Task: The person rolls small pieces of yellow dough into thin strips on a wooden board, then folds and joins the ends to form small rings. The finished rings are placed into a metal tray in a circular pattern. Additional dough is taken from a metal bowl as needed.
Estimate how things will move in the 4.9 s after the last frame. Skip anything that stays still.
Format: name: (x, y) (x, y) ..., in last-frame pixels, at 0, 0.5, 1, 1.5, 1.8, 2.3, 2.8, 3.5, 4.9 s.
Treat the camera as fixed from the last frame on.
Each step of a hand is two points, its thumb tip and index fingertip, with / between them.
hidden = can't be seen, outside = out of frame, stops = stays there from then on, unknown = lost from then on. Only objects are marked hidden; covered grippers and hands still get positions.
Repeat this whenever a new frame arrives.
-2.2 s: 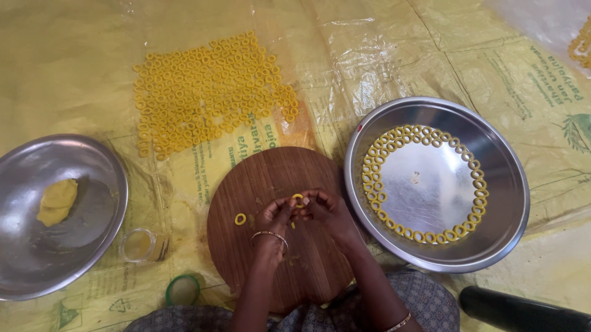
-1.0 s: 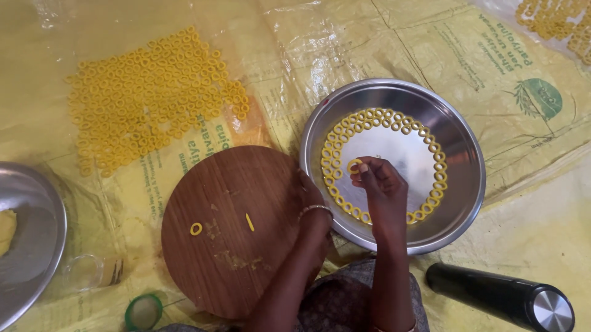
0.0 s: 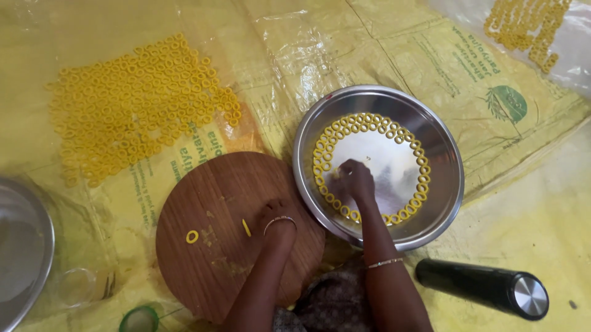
yellow dough ring: (192, 237) (192, 237) (192, 237) (192, 237) (192, 237) (192, 237) (192, 237) (183, 236) (293, 163)
left hand: (289, 213)/(280, 199) (294, 215)/(281, 201) (295, 216)/(282, 201) (297, 221)/(281, 200) (299, 229)/(281, 200) (297, 227)/(280, 200) (293, 218)/(280, 204) (176, 239)/(177, 228) (280, 182)/(273, 177)
right hand: (340, 170)/(341, 167) (337, 174)/(336, 169) (337, 172)/(337, 169) (340, 176)/(338, 172) (337, 173)/(337, 172) (333, 176)/(338, 175) (335, 174)/(339, 170) (323, 150)/(325, 149) (295, 160)/(291, 155)

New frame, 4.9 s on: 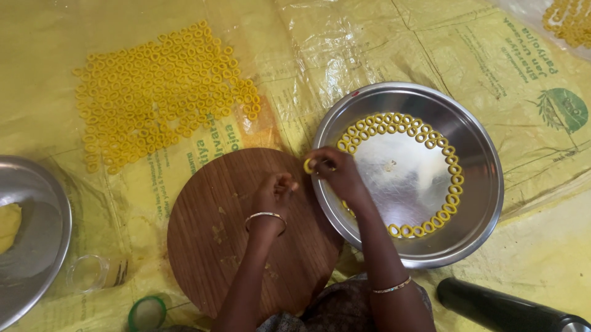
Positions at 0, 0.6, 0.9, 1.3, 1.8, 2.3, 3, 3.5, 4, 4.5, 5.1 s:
round steel tray: (407, 175) (407, 175) (407, 175) (407, 175) (407, 175) (409, 175) (415, 179) (372, 180) (304, 207) (265, 230) (268, 226)
yellow dough ring: (309, 166) (354, 142) (353, 141) (352, 140) (361, 136) (363, 134) (369, 137) (376, 131) (302, 161) (254, 240) (233, 244)
thin yellow dough strip: (261, 226) (261, 226) (250, 225) (235, 224) hidden hidden hidden hidden hidden hidden hidden
left hand: (296, 184)/(289, 178) (353, 221)/(341, 214) (282, 219)/(266, 212) (234, 234)/(227, 216) (260, 206)/(263, 207) (343, 204)/(334, 200) (344, 204)/(345, 204) (301, 214)/(302, 214) (230, 257)/(225, 260) (189, 282)/(193, 295) (172, 247)/(183, 255)
right hand: (312, 162)/(308, 157) (362, 140)/(357, 134) (358, 140)/(354, 133) (355, 141)/(350, 134) (365, 136)/(359, 129) (366, 135)/(361, 128) (371, 137)/(366, 131) (377, 132)/(372, 124) (302, 167)/(295, 155) (249, 250)/(243, 244) (220, 257)/(215, 252)

